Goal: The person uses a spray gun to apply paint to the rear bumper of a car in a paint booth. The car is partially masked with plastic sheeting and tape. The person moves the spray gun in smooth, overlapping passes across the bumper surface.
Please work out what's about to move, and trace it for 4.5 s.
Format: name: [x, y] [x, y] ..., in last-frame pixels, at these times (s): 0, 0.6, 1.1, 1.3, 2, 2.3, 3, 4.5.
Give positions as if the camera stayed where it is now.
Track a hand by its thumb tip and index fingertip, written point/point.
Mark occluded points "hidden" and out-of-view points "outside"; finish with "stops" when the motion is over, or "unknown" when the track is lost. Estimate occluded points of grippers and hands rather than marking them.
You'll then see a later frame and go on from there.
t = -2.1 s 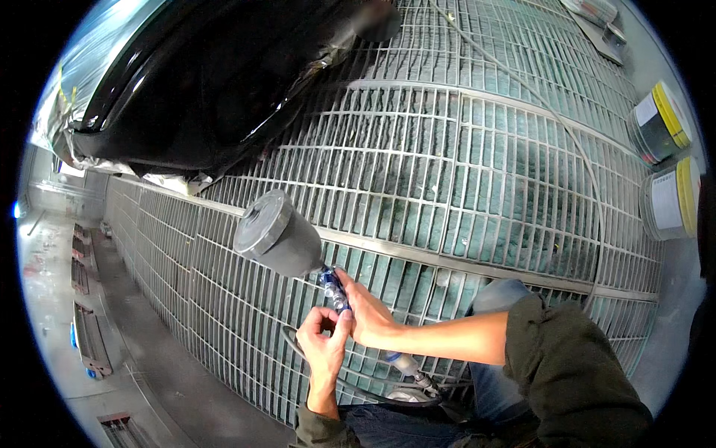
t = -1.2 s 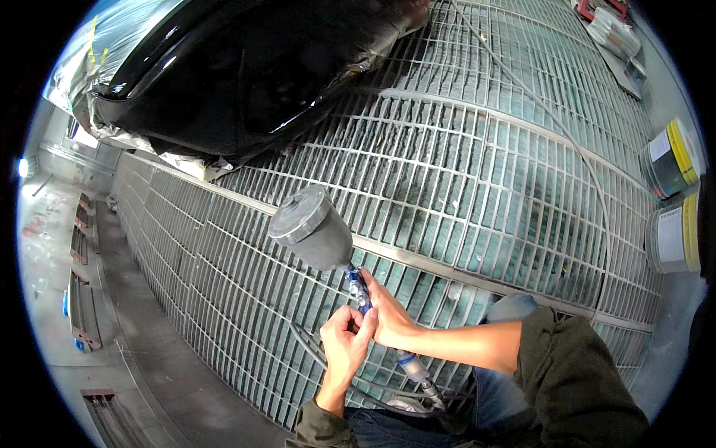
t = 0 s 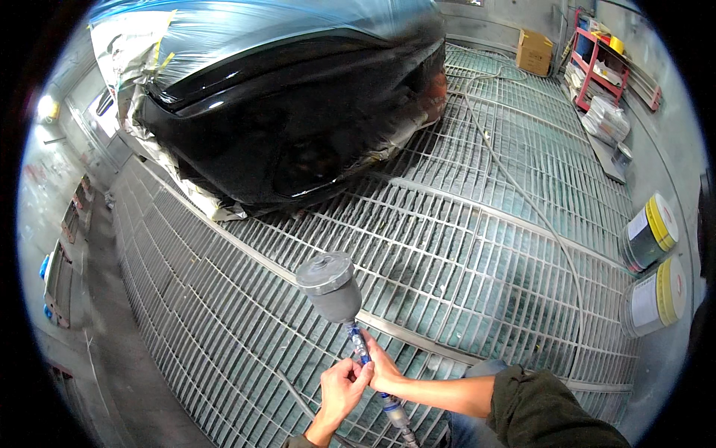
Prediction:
blue spray gun with grey cup: [350, 326] [358, 324] [359, 323] [361, 322] [359, 321] [359, 321] [369, 293] [351, 318]
grey air hose: [302, 403] [305, 406] [308, 403] [309, 403] [310, 405] [310, 409] [294, 422] [285, 414]
left hand: [370, 366]/[358, 377] [377, 366]/[365, 375] [377, 367]/[364, 380] [377, 368]/[364, 381] [376, 368]/[362, 381] [370, 367]/[357, 378] [388, 374]/[388, 368] [353, 353]/[353, 337]
right hand: [352, 365]/[361, 330] [363, 353]/[367, 329] [369, 340]/[370, 326] [377, 333]/[373, 326] [371, 354]/[368, 323] [369, 349]/[369, 321] [371, 327]/[363, 315] [361, 349]/[353, 341]

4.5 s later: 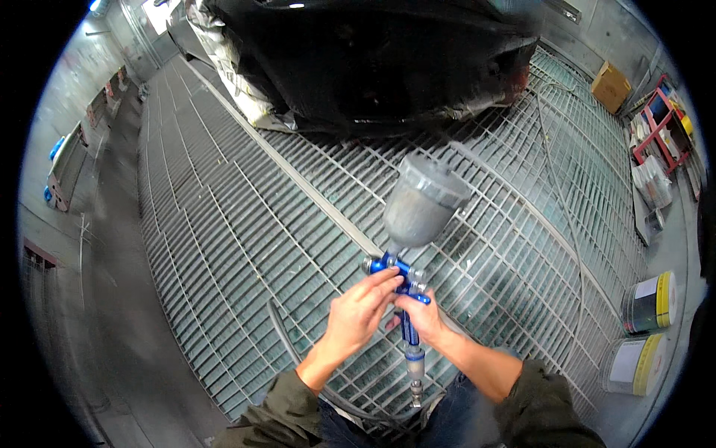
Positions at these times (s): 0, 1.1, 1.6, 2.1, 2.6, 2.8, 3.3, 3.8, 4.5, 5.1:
blue spray gun with grey cup: [397, 259] [398, 257] [413, 251] [414, 247] [414, 247] [417, 246] [424, 245] [428, 245] [428, 243] [421, 243]
left hand: [391, 297]/[400, 280] [392, 326]/[386, 326] [412, 340]/[413, 337] [412, 337]/[415, 335] [415, 337]/[418, 335] [415, 337]/[415, 333] [410, 338]/[407, 330] [399, 337]/[397, 328] unknown
right hand: [393, 296]/[386, 285] [394, 290]/[387, 280] [406, 285]/[398, 272] [408, 284]/[400, 269] [408, 285]/[401, 268] [408, 284]/[403, 269] [411, 285]/[408, 267] [413, 285]/[413, 264] [413, 288]/[412, 264] [406, 286]/[406, 264]

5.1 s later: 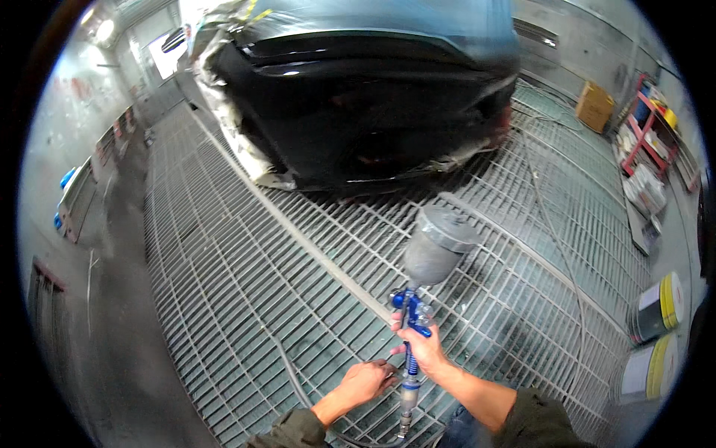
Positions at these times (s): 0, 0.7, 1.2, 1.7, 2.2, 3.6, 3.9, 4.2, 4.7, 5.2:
left hand: [396, 380]/[394, 372] [394, 380]/[389, 372] [393, 381]/[391, 371] [392, 382]/[390, 372] [386, 381]/[390, 374] stops

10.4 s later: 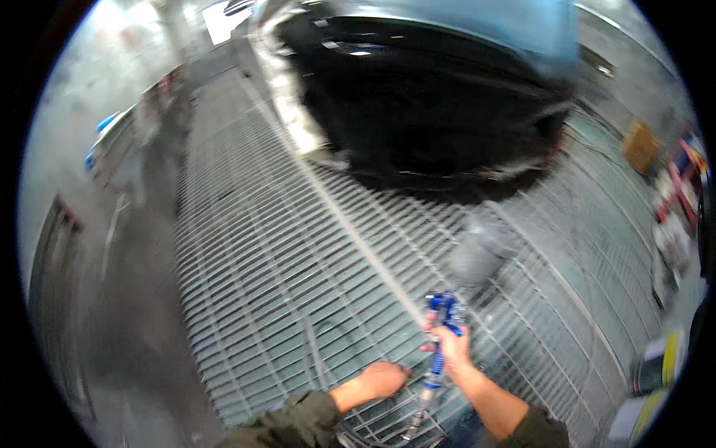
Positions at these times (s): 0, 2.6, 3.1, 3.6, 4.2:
grey air hose: [320, 367] [333, 392] [330, 407] [327, 391] [320, 379]

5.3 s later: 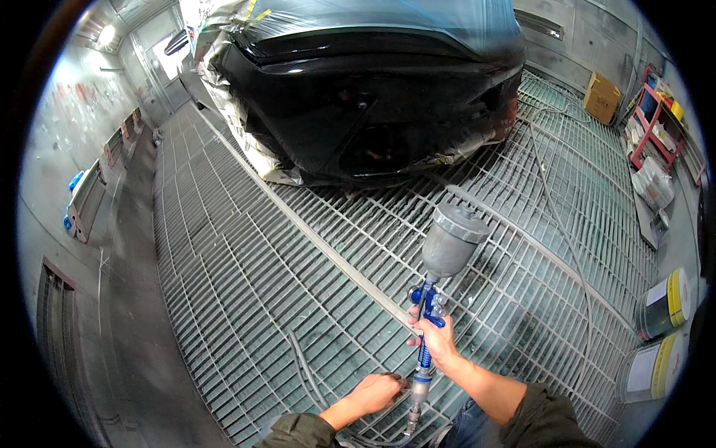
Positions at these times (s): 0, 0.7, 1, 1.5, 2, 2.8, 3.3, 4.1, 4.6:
blue spray gun with grey cup: [430, 286] [421, 286] [421, 288] [426, 286] [425, 288] [421, 287] [416, 288] stops
grey air hose: [310, 379] [309, 378] [307, 379] [310, 382] [310, 381] [310, 381] [310, 373] [326, 378] [325, 374]
left hand: [396, 395]/[405, 386] [392, 393]/[400, 386] [391, 394]/[401, 384] [395, 396]/[403, 385] [391, 395]/[403, 384] [386, 394]/[401, 386] [390, 397]/[390, 390] [389, 391]/[388, 383] [401, 380]/[402, 372]

